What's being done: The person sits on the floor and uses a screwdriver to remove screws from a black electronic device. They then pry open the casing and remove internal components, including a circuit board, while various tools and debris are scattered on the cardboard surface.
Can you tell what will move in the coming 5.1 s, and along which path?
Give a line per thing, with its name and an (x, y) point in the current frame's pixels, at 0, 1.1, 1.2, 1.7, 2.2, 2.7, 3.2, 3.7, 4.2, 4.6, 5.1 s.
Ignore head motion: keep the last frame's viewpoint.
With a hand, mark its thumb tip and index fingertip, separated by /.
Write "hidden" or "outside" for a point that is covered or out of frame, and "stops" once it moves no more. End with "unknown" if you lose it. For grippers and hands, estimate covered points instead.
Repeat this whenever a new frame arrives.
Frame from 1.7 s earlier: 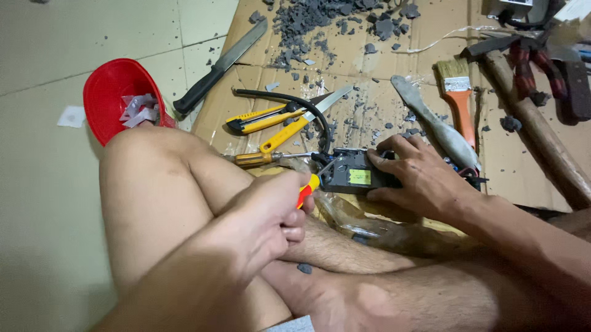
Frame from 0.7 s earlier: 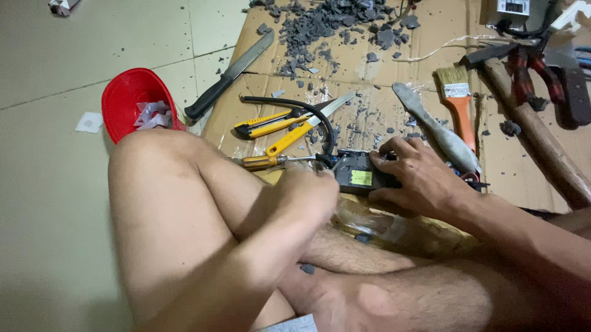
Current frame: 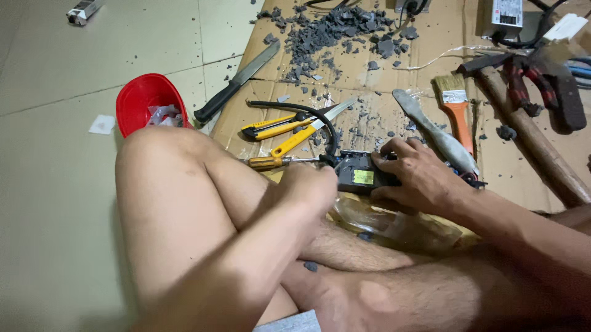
black electronic device with cable: (368, 173) (373, 178) (375, 175) (384, 145) (381, 171) (381, 158) (392, 140) (394, 138) (380, 152) (381, 141) (385, 144)
yellow and red screwdriver: (338, 167) (295, 164) (295, 164) (296, 164) (298, 171) (307, 177) (333, 179) (327, 169) (305, 168) stops
amber-handled flat screwdriver: (279, 161) (279, 161) (279, 161) (279, 161) (279, 161) (279, 161) (279, 161) (279, 161) (279, 161) (279, 161) (310, 155)
left hand: (336, 181)/(324, 193) (292, 167)/(291, 179) (294, 166)/(289, 175) (295, 167)/(291, 175) (294, 177)/(292, 179) (303, 186)/(302, 178) (330, 188)/(325, 183) (320, 174)/(319, 175) (302, 148)/(295, 136) (319, 187)/(307, 177) (293, 157)/(294, 156)
right hand: (367, 197)/(370, 162) (373, 196)/(386, 168) (376, 186)/(383, 165) (391, 164)/(411, 144) (375, 209)/(399, 159) (382, 180)/(402, 147) (406, 147)/(410, 149) (409, 147)/(418, 148) (403, 175)/(413, 149) (409, 160)/(420, 136) (407, 160)/(419, 139)

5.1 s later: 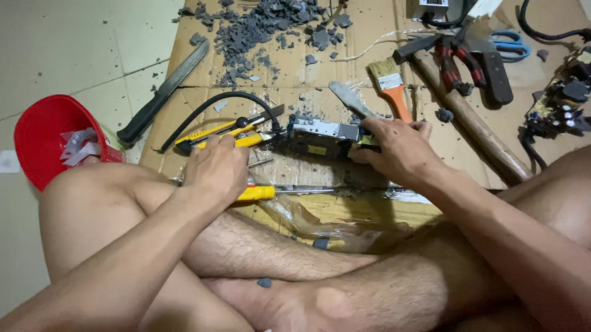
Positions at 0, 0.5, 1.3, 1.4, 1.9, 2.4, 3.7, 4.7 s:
black electronic device with cable: (331, 141) (321, 171) (323, 161) (323, 162) (319, 158) (317, 157) (321, 168) (321, 160)
amber-handled flat screwdriver: (255, 164) (258, 180) (317, 170) (316, 170) (317, 166) (314, 166) (300, 188) (312, 169)
left hand: (237, 169)/(240, 167) (253, 188)/(252, 203) (306, 183)/(318, 175) (305, 179)/(321, 171) (315, 177)/(318, 165) (305, 178)/(317, 164) (301, 190)/(309, 184) (302, 184)/(316, 184)
right hand: (354, 156)/(363, 132) (337, 179)/(347, 154) (328, 176)/(349, 153) (328, 178)/(348, 154) (327, 177)/(346, 151) (320, 169)/(329, 144) (343, 177)/(359, 155) (340, 173)/(354, 151)

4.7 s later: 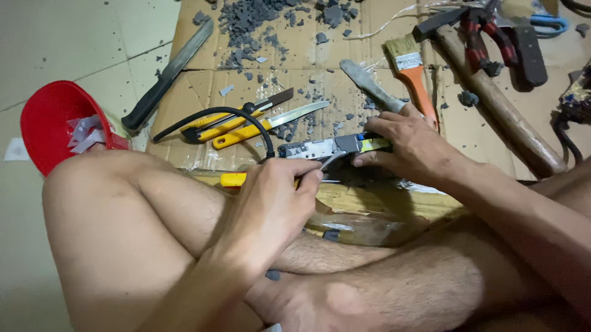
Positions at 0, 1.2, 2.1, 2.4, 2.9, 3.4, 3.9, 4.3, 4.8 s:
black electronic device with cable: (332, 149) (327, 162) (333, 159) (337, 156) (332, 157) (342, 166) (335, 166) (334, 158) (328, 160)
amber-handled flat screwdriver: (323, 165) (292, 167) (315, 177) (331, 165) (320, 164) (307, 169) (322, 178) (330, 162) (276, 167)
left hand: (312, 178)/(327, 176) (285, 178)/(289, 170) (304, 187)/(314, 182) (320, 168)/(328, 165) (311, 170)/(317, 172) (298, 181)/(307, 178) (317, 193)/(322, 177) (322, 179)/(326, 162) (275, 183)/(272, 165)
right hand: (353, 164)/(367, 140) (339, 148)/(341, 150) (349, 173)/(361, 148) (341, 171)/(354, 144) (339, 153)/(337, 142) (372, 123)/(405, 76) (358, 174)/(373, 151) (354, 168)/(368, 144) (357, 163)/(381, 153)

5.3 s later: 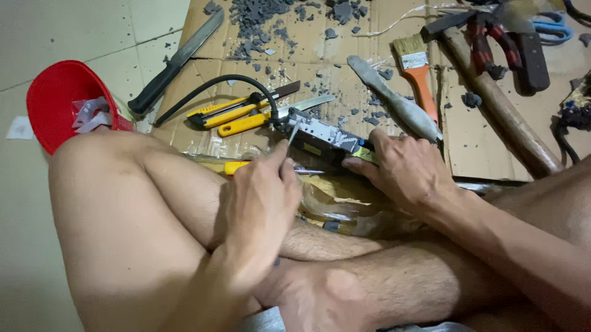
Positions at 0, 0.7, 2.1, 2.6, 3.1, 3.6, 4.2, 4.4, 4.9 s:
amber-handled flat screwdriver: (291, 137) (288, 126) (273, 143) (284, 129) (278, 129) (286, 134) (331, 156) (293, 131) (285, 123)
left hand: (287, 171)/(289, 151) (278, 167)/(277, 125) (261, 172)/(271, 157) (265, 158)/(278, 136) (266, 162)/(278, 144) (268, 167)/(282, 155) (310, 177)/(319, 165) (280, 164)/(289, 151) (279, 152)/(283, 133)
right hand: (344, 158)/(380, 153) (349, 164)/(378, 154) (347, 161)/(381, 165) (346, 163)/(379, 162) (349, 170)/(381, 162) (349, 166)/(380, 161) (348, 167)/(377, 161) (346, 167)/(378, 161) (350, 173)/(377, 165)

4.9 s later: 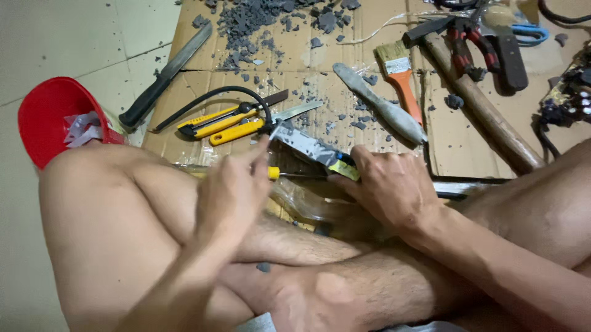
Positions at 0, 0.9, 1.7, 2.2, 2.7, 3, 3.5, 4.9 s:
black electronic device with cable: (314, 152) (316, 169) (314, 169) (322, 156) (324, 154) (325, 154) (324, 152) (352, 152)
amber-handled flat screwdriver: (272, 135) (291, 170) (281, 164) (319, 174) (335, 183) (335, 176) (326, 170) hidden
left hand: (267, 164)/(271, 144) (271, 199)/(287, 169) (271, 186)/(277, 168) (309, 198)/(314, 174) (317, 207)/(330, 181) (323, 205)/(326, 176) (316, 196)/(320, 173) (338, 165)/(333, 154)
right hand: (338, 181)/(364, 172) (336, 203)/(362, 180) (338, 197)/(363, 177) (338, 175)/(371, 174) (344, 177)/(369, 169) (343, 176)/(372, 172) (340, 175)/(370, 170) (349, 167)/(374, 164)

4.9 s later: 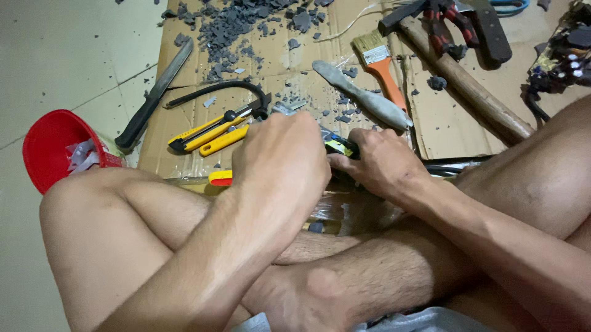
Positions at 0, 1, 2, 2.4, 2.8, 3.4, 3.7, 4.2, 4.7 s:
black electronic device with cable: (332, 144) (304, 139) (321, 142) (322, 138) (324, 136) (322, 134) (322, 136) (319, 133) (312, 134)
amber-handled flat screwdriver: hidden (309, 158) (313, 133) (307, 119) (316, 113) (302, 112) (305, 110) (300, 116) (255, 130)
left hand: (308, 158)/(305, 147) (302, 171)/(303, 158) (303, 140)/(306, 136) (297, 116)/(300, 116) (306, 112)/(310, 116) (296, 109)/(288, 118) (297, 110)/(298, 118) (285, 133)/(295, 131) (250, 132)/(254, 123)
right hand: (331, 159)/(357, 153) (322, 162)/(359, 152) (321, 143)/(352, 139) (319, 143)/(348, 144) (317, 144)/(347, 142) (317, 142)/(348, 140) (316, 143)/(346, 142) (317, 142)/(346, 140) (320, 113)/(325, 108)

